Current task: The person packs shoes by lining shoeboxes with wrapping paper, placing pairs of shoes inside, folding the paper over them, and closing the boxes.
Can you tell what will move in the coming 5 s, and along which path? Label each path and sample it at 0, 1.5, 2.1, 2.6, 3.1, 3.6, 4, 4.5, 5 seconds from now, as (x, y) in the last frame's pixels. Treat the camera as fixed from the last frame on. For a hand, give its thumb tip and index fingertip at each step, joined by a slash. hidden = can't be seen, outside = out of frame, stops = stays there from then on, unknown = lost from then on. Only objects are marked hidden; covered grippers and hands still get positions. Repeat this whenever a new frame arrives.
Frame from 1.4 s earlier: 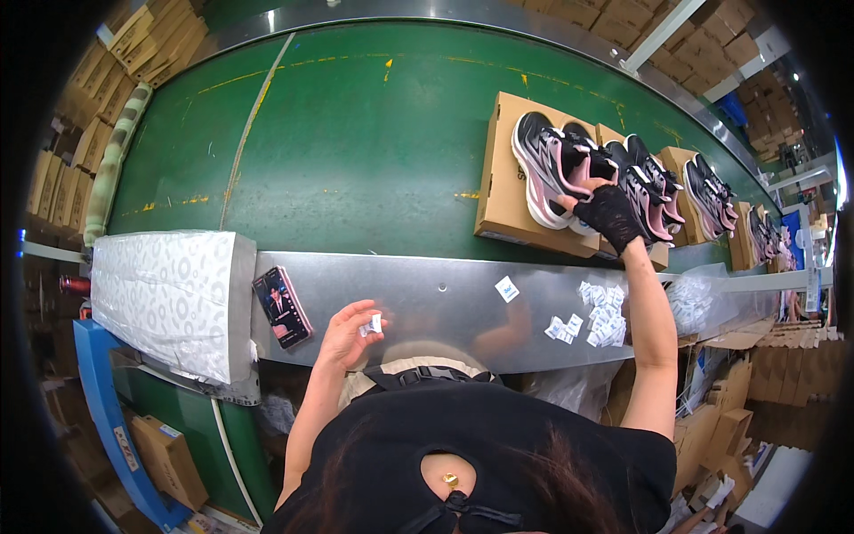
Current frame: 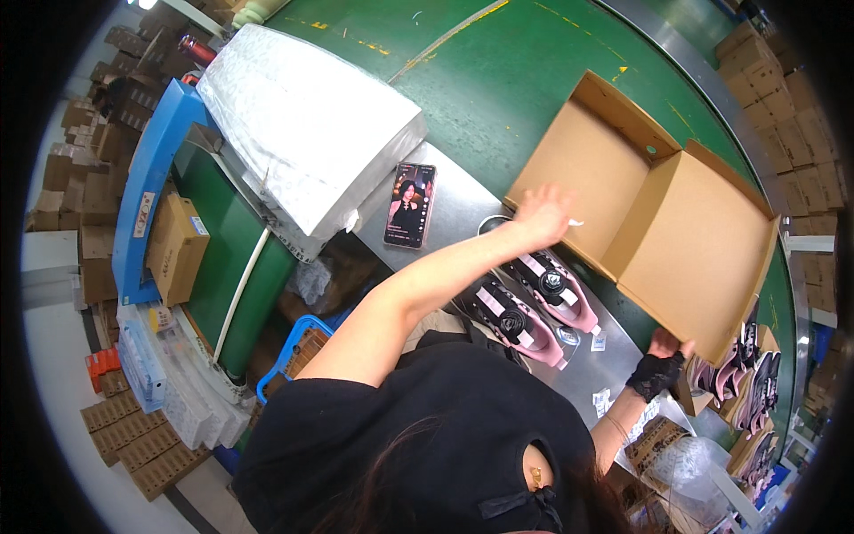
brown cardboard shoebox: (640, 220) (611, 209) stops
black and pink sneaker: (514, 320) (514, 320) (514, 320) (514, 320) (503, 298) (716, 298) (619, 147) hidden hidden
white patterned wrapping paper sheet: hidden (379, 104) (615, 160) (666, 201) (691, 222) (641, 176) (637, 177) (602, 152) (599, 162)
small white desiccant packet: (574, 223) (553, 212) (553, 212) (553, 212) (553, 212) (553, 212) hidden hidden hidden
left hand: (568, 219)/(570, 203) outside (623, 219)/(645, 158) (508, 82)/(464, 95) (538, 118)/(533, 119) (478, 142)/(477, 142) (465, 129)/(453, 131) (524, 112)/(527, 110) (545, 198)/(564, 166)
right hand: (683, 341)/(682, 328) (639, 310)/(667, 295) (756, 313)/(752, 295) (719, 392)/(718, 383) (518, 343)/(520, 340) (715, 333)/(710, 310) (604, 175)/(610, 189) (636, 221)/(648, 220) (548, 318)/(561, 318)

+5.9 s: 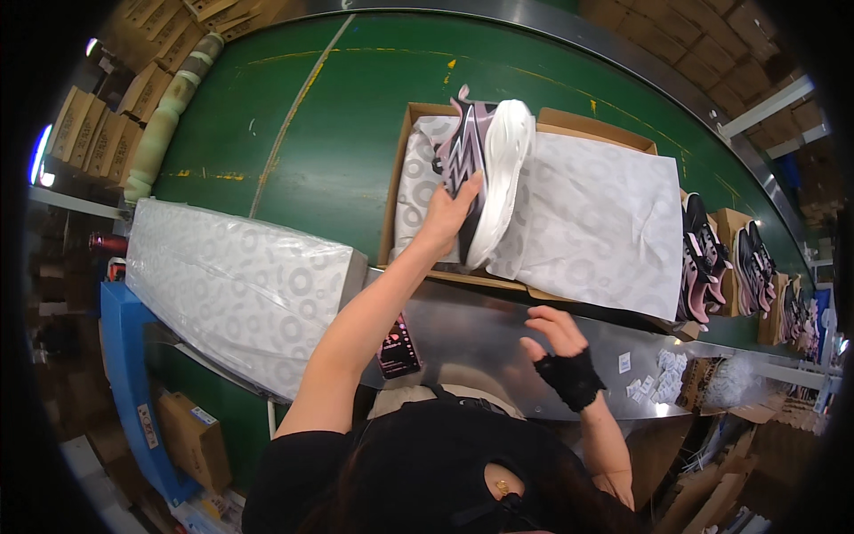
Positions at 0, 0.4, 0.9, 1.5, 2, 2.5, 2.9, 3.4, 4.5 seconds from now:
brown cardboard shoebox: (527, 207) (552, 192) (485, 187) (405, 205) (229, 426) (247, 475) stops
black and pink sneaker: (483, 176) (513, 186) hidden hidden hidden hidden hidden hidden hidden
black and pink sneaker: (694, 274) (694, 274) (694, 274) (694, 274) (694, 274) (694, 274) (694, 274) (694, 274) (547, 412)
black and pink sneaker: (707, 247) (707, 247) (707, 247) (707, 247) (707, 247) (707, 247) (707, 247) (707, 247) (527, 346)
small white desiccant packet: (624, 362) (624, 362) (624, 362) (624, 362) (624, 362) (624, 362) (611, 360) (575, 385) (532, 311)
left hand: (481, 178)/(477, 184) (505, 208)/(512, 223) (432, 203)/(426, 202) (298, 237)/(342, 219) (253, 469)/(248, 439) (243, 436)/(256, 423) (415, 345)/(422, 339) (553, 358)/(555, 354) (519, 298)/(517, 283)
right hand: (529, 340)/(537, 321) (579, 274)/(580, 264) (548, 271)/(530, 237) (566, 248)/(584, 214) (533, 294)/(540, 278) (534, 315)/(542, 295) (602, 360)/(604, 351) (559, 376)/(566, 366) (573, 348)/(568, 343)

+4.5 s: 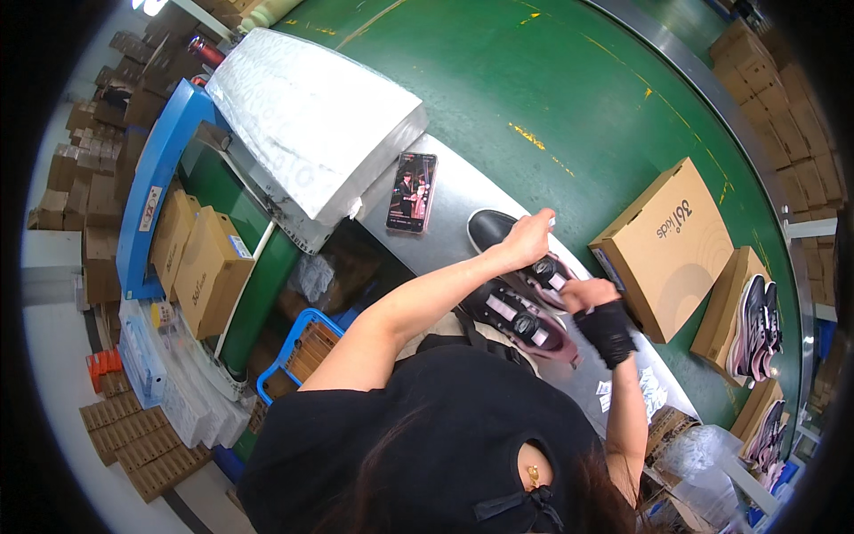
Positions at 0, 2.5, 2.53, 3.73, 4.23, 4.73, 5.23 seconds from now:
black and pink sneaker: (520, 320) (511, 309) (511, 309) (507, 321) (636, 101) (525, 135) hidden
white patterned wrapping paper sheet: hidden (606, 121) (608, 108) (628, 183) (616, 162) (606, 117) (592, 141)
left hand: (544, 226)/(549, 213) (697, 115)/(670, 83) (713, 130)/(686, 95) (506, 114)/(493, 109) (486, 68)/(467, 58) (566, 20)/(571, 37) (556, 171)/(576, 138)
right hand: (572, 301)/(570, 296) (592, 224)/(599, 205) (611, 211)/(616, 200) (536, 349)/(541, 346) (636, 149)/(631, 156) (519, 146)/(529, 152) (576, 254)/(601, 250)

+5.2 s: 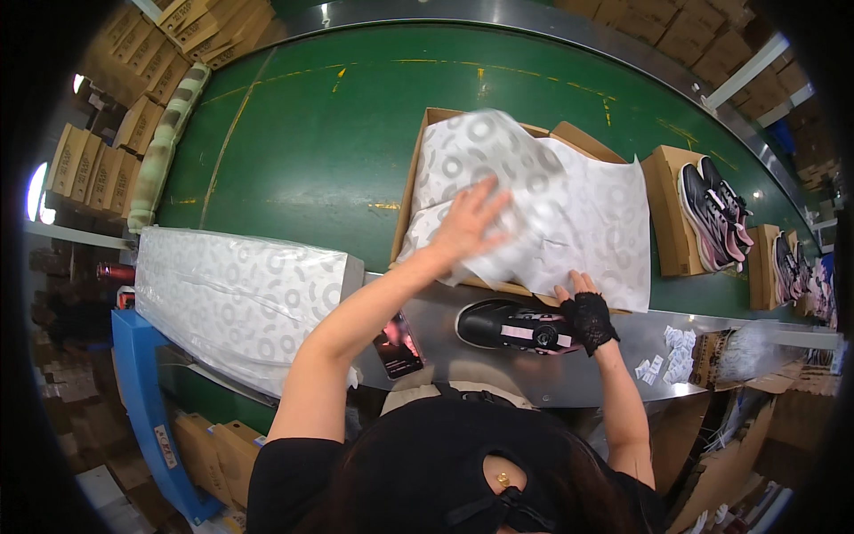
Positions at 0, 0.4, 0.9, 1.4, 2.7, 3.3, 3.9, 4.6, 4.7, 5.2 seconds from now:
brown cardboard shoebox: (520, 214) (520, 214) (520, 214) (520, 214) (526, 208) (557, 255) (540, 260) (563, 333) (512, 371) (237, 477)
black and pink sneaker: (520, 327) (526, 329) (518, 291) (462, 174) hidden hidden hidden hidden hidden hidden
left hand: (505, 245)/(504, 199) (490, 241)/(485, 197) (479, 332)/(470, 274) (451, 221)/(441, 198) (458, 198)/(453, 207) (496, 282)/(489, 273) (476, 257)/(463, 244) (398, 306)/(429, 278) (352, 364)/(380, 324) (264, 508)/(272, 481)
right hand: (558, 294)/(575, 272) (556, 356)/(569, 338) (514, 330)/(518, 324) (531, 338)/(535, 326) (594, 298)/(573, 258) (505, 345)/(517, 312) (593, 307)/(616, 288) (640, 275)/(635, 256) (596, 284)/(598, 265) (572, 295)/(579, 278)

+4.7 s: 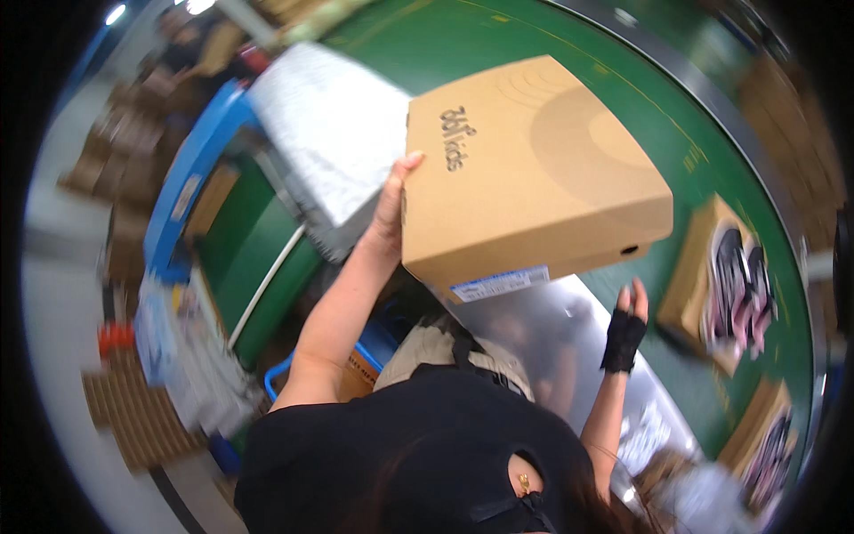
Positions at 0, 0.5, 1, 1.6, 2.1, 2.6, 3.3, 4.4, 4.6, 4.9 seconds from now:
brown cardboard shoebox: (531, 176) (233, 215) (225, 206) (225, 206) (225, 206) (225, 206) (225, 206) hidden hidden hidden
brown cardboard shoebox: (701, 283) (701, 283) (701, 283) (701, 283) (701, 283) (701, 283) (701, 283) (666, 284) (668, 278) (656, 270)
black and pink sneaker: (727, 290) (727, 290) (727, 290) (727, 290) (727, 290) (711, 268) (529, 344) stops
black and pink sneaker: (757, 296) (757, 296) (757, 296) (757, 296) (757, 296) (743, 279) (566, 306) stops
small white desiccant packet: hidden hidden hidden (623, 415) (542, 326) (528, 324) hidden (631, 255) (591, 241) (591, 241)
left hand: (415, 155)/(452, 160) (222, 266)/(248, 260) (412, 193)/(429, 202) (502, 307)/(498, 312) (550, 312)/(559, 326) (530, 324)/(539, 314) (578, 274)/(581, 267) (620, 251)/(626, 235) (587, 250)/(585, 237) (552, 259)/(553, 240)
right hand: (624, 291)/(635, 281) (596, 312)/(611, 303) (567, 330)/(582, 318) (606, 409)/(617, 404) (548, 343)/(564, 327) (706, 306)/(725, 290) (593, 365)/(599, 352) (688, 414)/(687, 395) (641, 409)/(629, 392) (640, 410)/(634, 395)

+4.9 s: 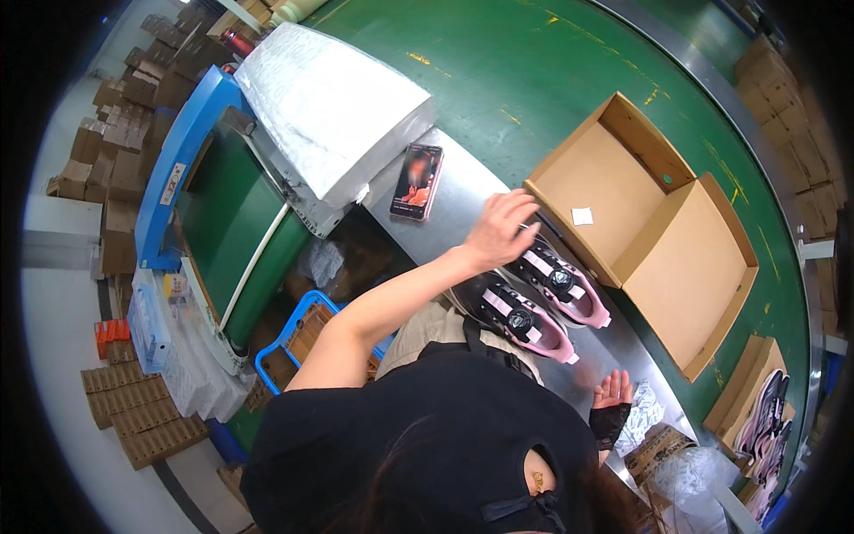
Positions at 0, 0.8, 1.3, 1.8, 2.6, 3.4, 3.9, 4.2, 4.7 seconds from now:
brown cardboard shoebox: (643, 234) (625, 209) (628, 216) (652, 189) stops
black and pink sneaker: (518, 318) (518, 318) (518, 318) (518, 318) (518, 318) (518, 318) (596, 158) (592, 172) hidden
white patterned wrapping paper sheet: hidden (324, 112) (306, 86) (606, 123) (642, 270) (651, 225) (656, 203) (621, 173) (624, 168)
left hand: (528, 224)/(529, 203) (342, 129)/(336, 118) (266, 41)/(282, 40) (702, 176)/(688, 140) (467, 119)/(465, 119) (507, 129)/(497, 147) (498, 99)/(480, 103) (503, 44)/(495, 56) (580, 195)/(589, 179)
right hand: (633, 384)/(626, 368) (558, 250)/(575, 231) (546, 242)/(564, 217) (674, 214)/(671, 212) (712, 404)/(714, 401) (581, 355)/(599, 348) (610, 244)/(609, 244) (590, 184)/(599, 189) (631, 260)/(651, 251)

